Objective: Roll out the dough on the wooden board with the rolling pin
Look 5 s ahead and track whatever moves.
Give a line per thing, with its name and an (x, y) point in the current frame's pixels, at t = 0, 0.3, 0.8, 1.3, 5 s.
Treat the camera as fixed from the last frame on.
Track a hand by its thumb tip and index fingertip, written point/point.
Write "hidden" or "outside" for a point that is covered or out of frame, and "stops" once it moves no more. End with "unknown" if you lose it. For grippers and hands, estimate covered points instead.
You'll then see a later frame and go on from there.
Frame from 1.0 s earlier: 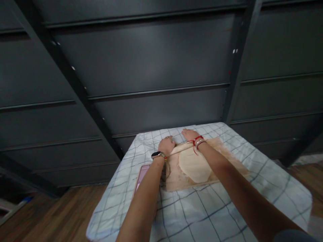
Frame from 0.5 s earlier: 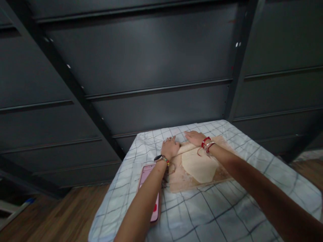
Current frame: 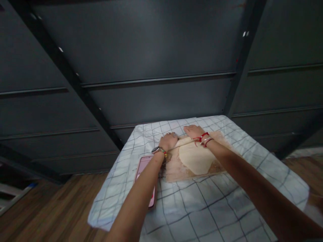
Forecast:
wooden rolling pin: (184, 141) (188, 146) (195, 149) (194, 139) (202, 141)
left hand: (176, 138)/(176, 137) (181, 144)/(182, 142) (188, 145)/(186, 138) (187, 129)/(185, 130) (197, 133)/(193, 129)

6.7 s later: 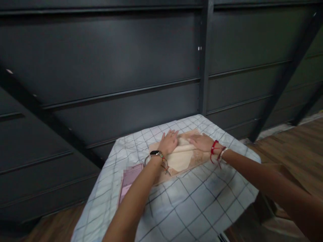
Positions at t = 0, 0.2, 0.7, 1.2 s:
wooden rolling pin: (184, 148) (185, 151) (188, 153) (185, 146)
left hand: (176, 140)/(178, 132) (178, 143)/(180, 136) (182, 145)/(181, 139) (182, 142)/(179, 135)

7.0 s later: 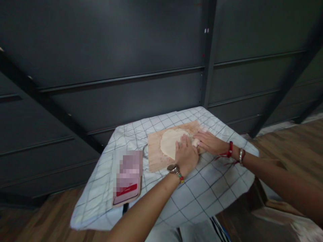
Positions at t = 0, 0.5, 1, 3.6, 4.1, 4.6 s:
wooden rolling pin: (195, 143) (186, 142) (192, 139) (172, 136) stops
left hand: (193, 146)/(189, 137) (180, 140)/(176, 137) (192, 143)/(188, 141) (161, 128)/(158, 124) (163, 134)/(160, 129) (162, 130)/(161, 127)
right hand: (197, 143)/(191, 138) (184, 135)/(183, 135) (191, 137)/(187, 133) (176, 127)/(176, 127) (176, 134)/(175, 131) unknown

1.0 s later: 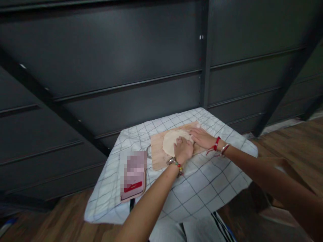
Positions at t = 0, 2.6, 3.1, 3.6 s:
wooden rolling pin: (192, 139) (174, 137) stops
left hand: (192, 143)/(189, 141) (163, 130)/(160, 126) (164, 135)/(162, 130) (164, 132)/(163, 129)
right hand: (191, 137)/(187, 134) (176, 128)/(177, 129) (177, 135)/(176, 132) unknown

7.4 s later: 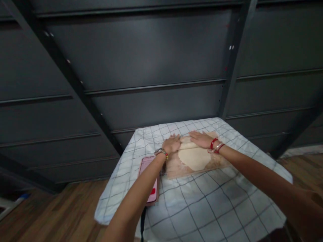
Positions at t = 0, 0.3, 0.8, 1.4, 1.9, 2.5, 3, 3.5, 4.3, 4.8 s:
wooden rolling pin: (187, 146) (190, 152) (190, 158) (188, 157) (188, 157) (191, 157) (192, 152) (192, 153) (191, 156) (189, 159)
right hand: (191, 138)/(188, 134) (196, 154)/(193, 146) (208, 164)/(196, 157) (207, 163)/(196, 156) (206, 163)/(196, 156) (203, 163)/(195, 155) (199, 154)/(196, 149) (199, 156)/(199, 153) (197, 165)/(198, 155) (198, 170)/(194, 161)

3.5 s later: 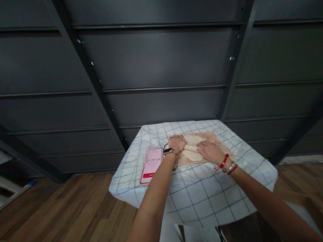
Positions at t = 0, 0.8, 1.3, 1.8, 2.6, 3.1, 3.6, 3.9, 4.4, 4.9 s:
wooden rolling pin: (191, 148) (190, 150) (189, 153) (192, 149) (184, 154) (191, 152) (191, 149) (191, 149) (189, 152) (191, 150)
left hand: (183, 139)/(182, 139) (184, 143)/(183, 143) (183, 144)/(182, 142) (184, 138)/(183, 136) (180, 146)/(180, 142) (183, 140)/(182, 139) (189, 138)/(187, 137) (186, 139)/(183, 137) (187, 143)/(182, 138) unknown
right hand: (197, 150)/(197, 149) (196, 157)/(196, 149) (196, 161)/(193, 154) (198, 145)/(195, 143) (190, 170)/(188, 157) (195, 156)/(192, 150) (195, 153)/(193, 148) (194, 156)/(192, 150) (190, 164)/(191, 150) (194, 155)/(193, 148)

